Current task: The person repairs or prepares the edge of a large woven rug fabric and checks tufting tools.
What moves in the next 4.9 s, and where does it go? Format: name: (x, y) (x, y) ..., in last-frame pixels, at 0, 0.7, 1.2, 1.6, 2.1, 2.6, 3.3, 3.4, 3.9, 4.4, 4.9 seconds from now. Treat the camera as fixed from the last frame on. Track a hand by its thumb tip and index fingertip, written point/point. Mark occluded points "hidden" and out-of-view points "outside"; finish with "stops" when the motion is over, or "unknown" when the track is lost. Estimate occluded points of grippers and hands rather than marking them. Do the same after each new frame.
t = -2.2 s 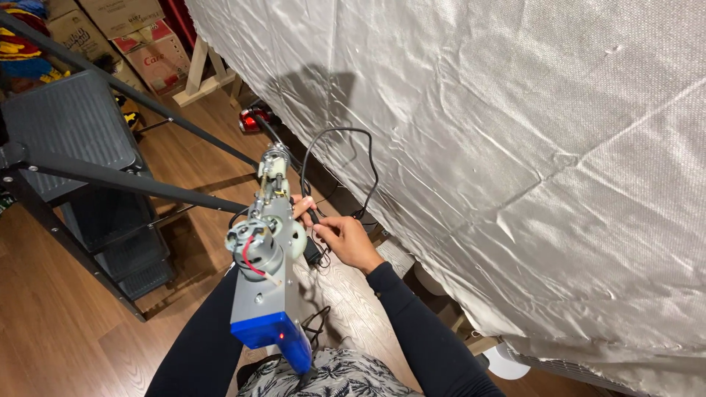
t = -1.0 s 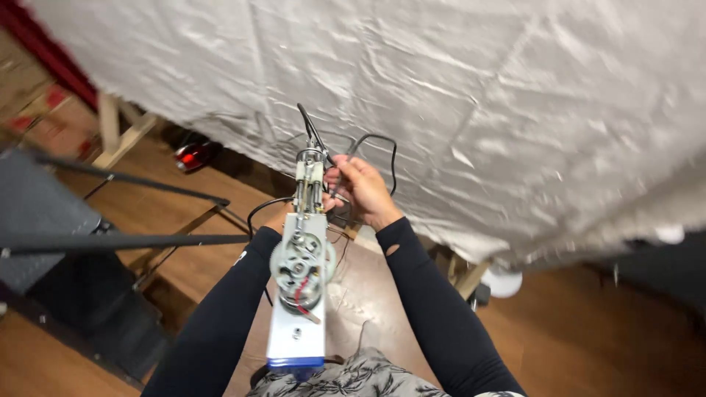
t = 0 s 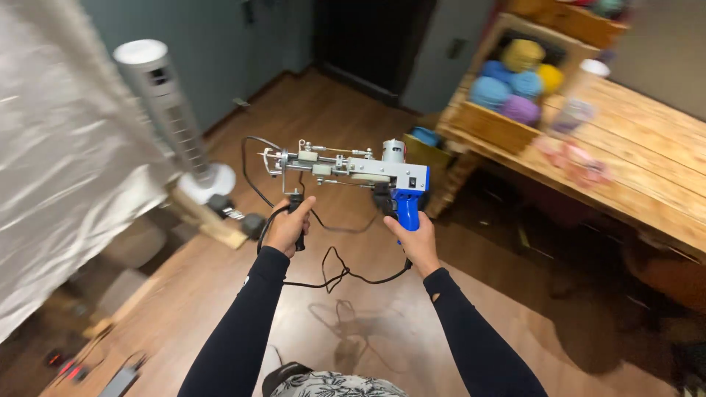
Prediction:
grey and blue tufting gun with black cord: (362, 174) outside outside outside outside outside outside outside outside outside hidden
left hand: (312, 199)/(304, 208) (658, 186)/(639, 183) outside outside outside outside outside outside outside/(690, 173) (618, 172)/(610, 180) (533, 320)/(498, 328)
right hand: (387, 219)/(399, 221) (657, 261)/(670, 278) outside outside outside outside outside outside outside (638, 169)/(637, 180) (497, 232)/(501, 236)

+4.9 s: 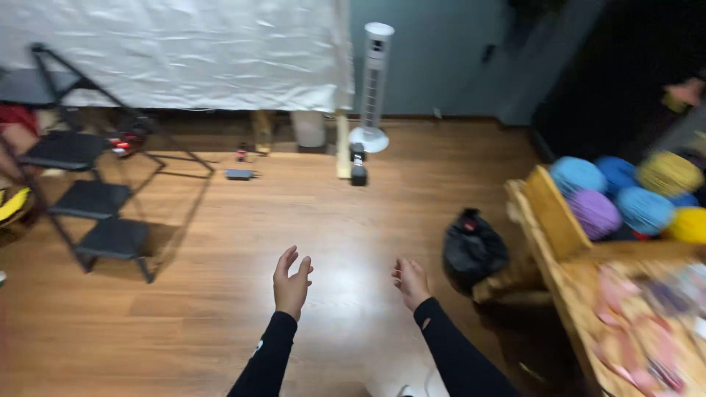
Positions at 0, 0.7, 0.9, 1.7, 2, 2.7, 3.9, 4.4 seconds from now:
large white woven rug fabric: (193, 53) (193, 53) (193, 53) (193, 53) (193, 53) (265, 5) (300, 37) (298, 38)
left hand: (308, 259)/(295, 247) (206, 157)/(190, 153) (209, 134)/(216, 140) (252, 51)/(260, 60) (266, 21)/(273, 30) (299, 32)/(303, 37) (325, 64)/(325, 62) (321, 58)/(319, 54)
right hand: (399, 257)/(400, 264) (297, 122)/(297, 128) (278, 96)/(280, 103) (337, 42)/(336, 49) (350, 14)/(348, 19) (348, 44)/(343, 42) (338, 76)/(338, 76) (329, 65)/(332, 61)

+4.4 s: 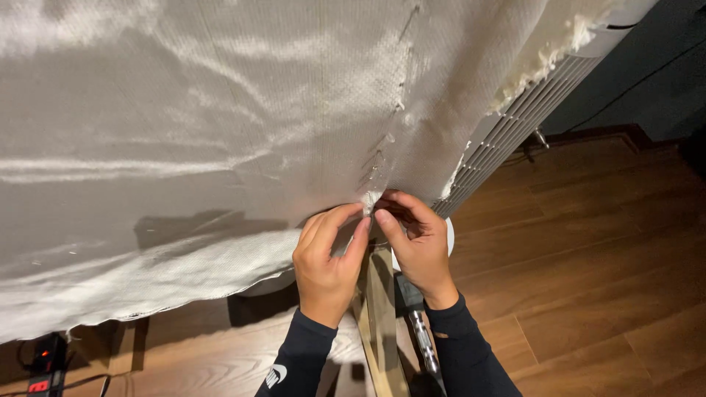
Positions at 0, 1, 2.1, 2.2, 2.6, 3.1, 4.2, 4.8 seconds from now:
large white woven rug fabric: (237, 138) (194, 171) (202, 169) (201, 171) (208, 173) (207, 177) (206, 180) (213, 181)
left hand: (365, 222)/(356, 206) (371, 255)/(358, 251) (369, 253)/(365, 234) (363, 252)/(364, 231) (356, 253)/(371, 227) (367, 252)/(372, 225) (360, 255)/(360, 238) (361, 253)/(368, 234)
right hand: (383, 217)/(384, 195) (381, 221)/(377, 219) (380, 234)/(374, 225) (379, 235)/(374, 225) (374, 237)/(371, 233) (377, 237)/(375, 235) (378, 248)/(377, 239) (373, 245)/(369, 246)

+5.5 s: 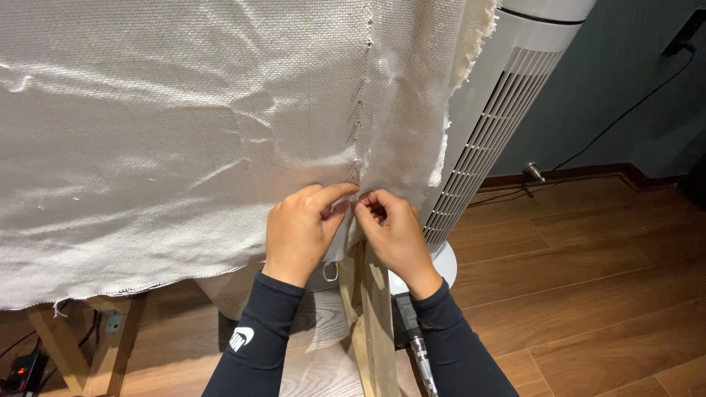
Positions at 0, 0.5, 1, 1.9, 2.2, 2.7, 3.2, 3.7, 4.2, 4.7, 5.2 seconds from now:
right hand: (356, 207)/(359, 208) (352, 219)/(353, 211) (386, 194)/(409, 169) (352, 220)/(354, 210) (357, 214)/(358, 211) (359, 209)/(358, 209) (359, 210)/(358, 204) (358, 211)/(354, 207) (361, 208)/(359, 203) (359, 219)/(360, 211) (361, 214)/(364, 215)

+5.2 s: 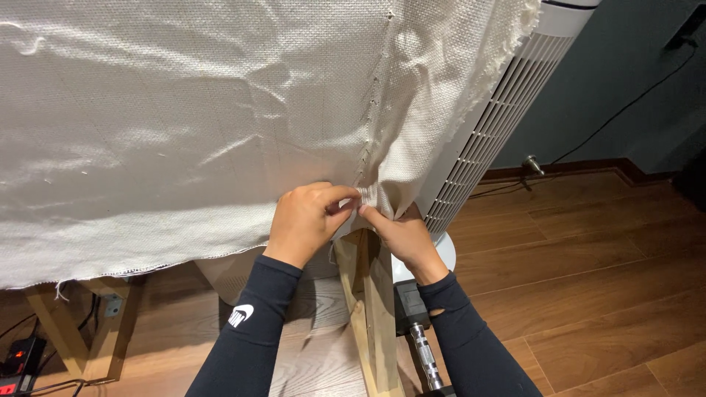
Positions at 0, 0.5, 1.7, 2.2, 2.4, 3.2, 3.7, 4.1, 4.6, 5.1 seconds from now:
right hand: (364, 207)/(367, 208) (364, 206)/(364, 205) (357, 207)/(356, 199) (356, 213)/(358, 201) (354, 217)/(357, 202) (361, 218)/(368, 211) stops

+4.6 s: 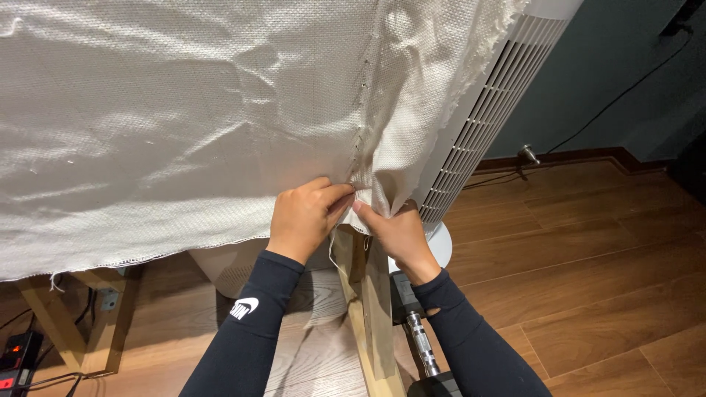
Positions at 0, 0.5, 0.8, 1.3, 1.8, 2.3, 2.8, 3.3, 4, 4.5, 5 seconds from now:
left hand: (351, 202)/(349, 191) (349, 205)/(351, 191) (349, 203)/(350, 188) (347, 204)/(351, 186) (351, 204)/(353, 188) (350, 204)/(351, 187) (330, 205)/(349, 184) (328, 205)/(346, 184) (332, 202)/(330, 196) (343, 228)/(338, 235) (338, 215)/(344, 216)
right hand: (358, 206)/(362, 197) (360, 208)/(364, 196) (360, 207)/(363, 200) (362, 207)/(361, 200) (362, 205)/(361, 201) (360, 204)/(360, 200) (358, 218)/(351, 217) (348, 215)/(346, 218) (348, 211)/(343, 214) (352, 208)/(345, 222) (353, 212)/(353, 201)

